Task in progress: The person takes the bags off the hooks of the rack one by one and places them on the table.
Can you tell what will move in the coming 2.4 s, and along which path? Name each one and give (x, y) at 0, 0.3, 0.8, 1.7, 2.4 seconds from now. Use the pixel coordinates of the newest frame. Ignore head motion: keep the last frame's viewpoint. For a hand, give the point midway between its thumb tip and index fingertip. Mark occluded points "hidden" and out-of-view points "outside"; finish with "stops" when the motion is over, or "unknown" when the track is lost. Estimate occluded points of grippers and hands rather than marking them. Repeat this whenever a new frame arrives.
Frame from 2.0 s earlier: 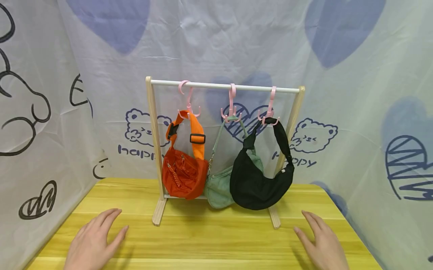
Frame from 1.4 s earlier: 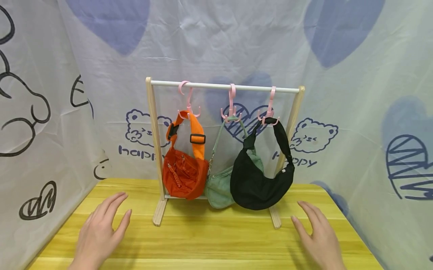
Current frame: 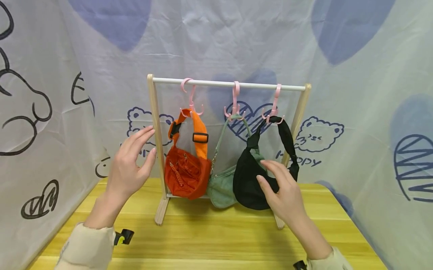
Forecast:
left hand: (157, 139) (159, 124) (168, 106) (185, 89) (190, 87)
right hand: (256, 169) (247, 158) (232, 141) (215, 127) (202, 122)

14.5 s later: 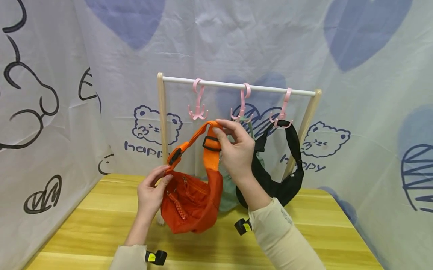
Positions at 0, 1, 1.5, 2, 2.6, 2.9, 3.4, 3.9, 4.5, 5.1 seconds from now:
orange fanny pack: (191, 200) (197, 199) (197, 197) (195, 198) (195, 198) (194, 199) (192, 206) (181, 212) (159, 219) (138, 223)
left hand: (172, 170) (159, 165) (155, 163) (153, 163) (152, 163) (151, 163) (148, 171) (138, 178) (119, 185) (103, 188)
right hand: (214, 126) (227, 152) (225, 167) (230, 183) (235, 198) (237, 197) (236, 195) (227, 197) (205, 198) (185, 201)

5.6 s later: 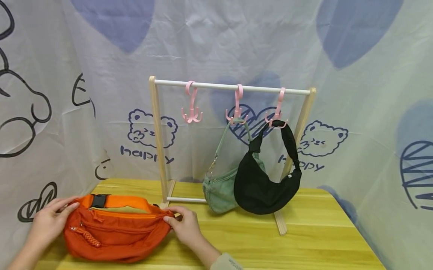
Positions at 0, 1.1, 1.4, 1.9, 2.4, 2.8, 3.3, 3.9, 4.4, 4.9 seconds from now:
orange fanny pack: (117, 232) (108, 241) stops
left hand: (85, 197) (78, 213) (78, 212) (80, 210) (85, 207) (97, 204) (121, 201) (150, 197) (171, 181) (185, 164)
right hand: (165, 210) (161, 218) (160, 217) (165, 216) (174, 212) (184, 207) (200, 202) (223, 195) (243, 179) (259, 155)

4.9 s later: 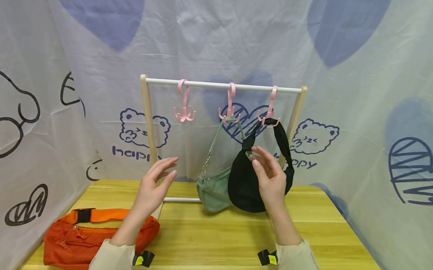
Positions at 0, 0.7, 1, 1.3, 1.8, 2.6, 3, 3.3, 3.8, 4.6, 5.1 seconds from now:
left hand: (178, 164) (197, 146) (207, 139) (214, 134) (218, 131) (219, 127) (221, 125) (221, 125) (219, 124) (218, 120) (218, 118)
right hand: (252, 153) (254, 122) (248, 111) (239, 102) (230, 93) stops

